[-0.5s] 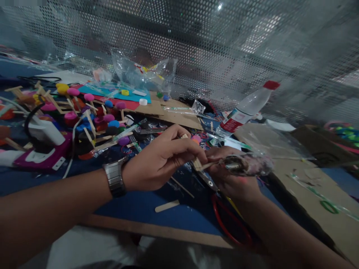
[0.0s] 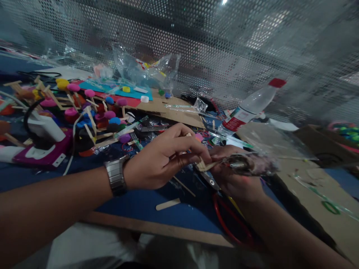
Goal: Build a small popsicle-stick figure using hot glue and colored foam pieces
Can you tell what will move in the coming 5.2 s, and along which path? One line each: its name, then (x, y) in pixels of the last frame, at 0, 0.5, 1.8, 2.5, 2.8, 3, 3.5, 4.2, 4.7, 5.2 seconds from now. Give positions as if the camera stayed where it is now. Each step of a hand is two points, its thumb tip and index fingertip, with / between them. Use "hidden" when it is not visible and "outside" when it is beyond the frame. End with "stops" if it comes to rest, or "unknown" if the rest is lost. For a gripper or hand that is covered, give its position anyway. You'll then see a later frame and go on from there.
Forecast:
pink hot glue gun: hidden hidden (249, 165) (249, 166) (249, 165) (249, 165) (249, 166) (250, 163) (256, 150) (235, 132)
L-shaped popsicle-stick assembly: (202, 165) (203, 164) (198, 159) (199, 160) (199, 160) (199, 160) (199, 161) (198, 157) (204, 168) (216, 185)
left hand: (206, 161)/(209, 164) (208, 164)/(209, 163) (211, 178)/(211, 142) (212, 176)/(198, 161) (211, 176)/(198, 160) (212, 177)/(198, 161) (212, 177)/(198, 160) (206, 176)/(196, 145) (206, 192)/(215, 139) unknown

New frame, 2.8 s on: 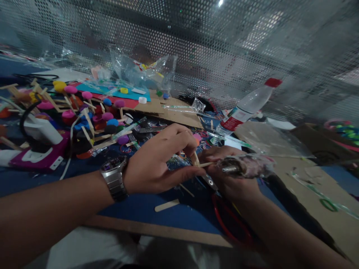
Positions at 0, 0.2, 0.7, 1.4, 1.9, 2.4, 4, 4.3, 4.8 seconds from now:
pink hot glue gun: (246, 166) (246, 166) (246, 166) (246, 164) (252, 150) (232, 132) (217, 134) stops
L-shaped popsicle-stick assembly: (197, 161) (197, 161) (197, 162) (195, 159) (200, 170) (212, 187) (203, 170) (206, 176) (208, 179)
left hand: (208, 177)/(195, 162) (209, 178)/(196, 162) (209, 178)/(195, 161) (203, 177)/(193, 146) (203, 193)/(211, 140) unknown
right hand: (204, 170)/(206, 161) (202, 168)/(205, 161) (204, 169)/(205, 161) (207, 172)/(207, 158) (230, 161)/(220, 143) (206, 140)/(204, 137) (201, 134)/(196, 131) stops

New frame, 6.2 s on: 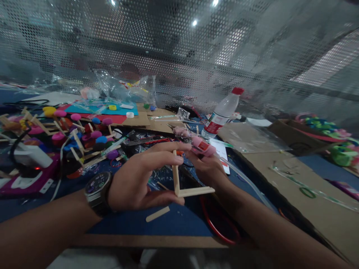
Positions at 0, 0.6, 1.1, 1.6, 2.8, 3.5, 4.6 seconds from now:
left hand: (181, 210)/(190, 163) (182, 210)/(191, 166) (182, 209)/(191, 166) (183, 209)/(190, 169) (182, 208)/(190, 168) (184, 206)/(190, 169) (182, 207)/(187, 171)

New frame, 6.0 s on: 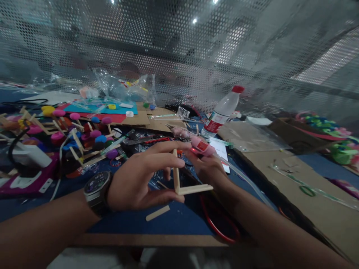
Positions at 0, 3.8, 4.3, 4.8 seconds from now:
left hand: (183, 204)/(189, 170) (182, 198)/(186, 163) stops

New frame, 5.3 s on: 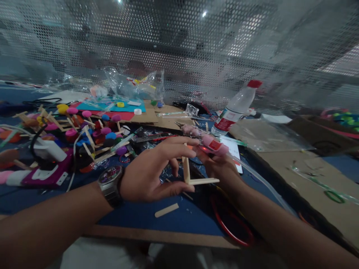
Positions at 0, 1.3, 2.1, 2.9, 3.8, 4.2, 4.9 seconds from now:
pink hot glue gun: (209, 142) (227, 138) (222, 141) (221, 144) (218, 141) (217, 139) (219, 151)
L-shaped popsicle-stick assembly: (190, 177) (176, 151) (178, 153) (176, 153) (159, 130) (154, 125) (170, 125)
left hand: (193, 194)/(200, 160) (184, 160)/(179, 134) (185, 163)/(175, 131) (192, 168)/(190, 168) (163, 130)/(163, 137) (159, 129)/(157, 129) (172, 138)/(165, 137)
right hand: (190, 145)/(189, 140) (198, 150)/(204, 149) (195, 153)/(199, 151) (193, 153)/(198, 157) unknown

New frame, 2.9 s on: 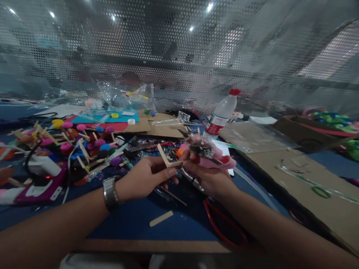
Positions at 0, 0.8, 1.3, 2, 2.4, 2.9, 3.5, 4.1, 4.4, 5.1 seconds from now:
pink hot glue gun: (208, 151) (205, 148) (204, 146) (206, 157) (207, 159) (210, 157) stops
L-shaped popsicle-stick assembly: (168, 161) (151, 140) (146, 136) (160, 135) (166, 136) (169, 137) stops
left hand: (183, 175)/(182, 175) (155, 141)/(155, 147) (151, 139)/(150, 139) (162, 147)/(157, 147) (161, 148)/(157, 145) (156, 148)/(157, 145) stops

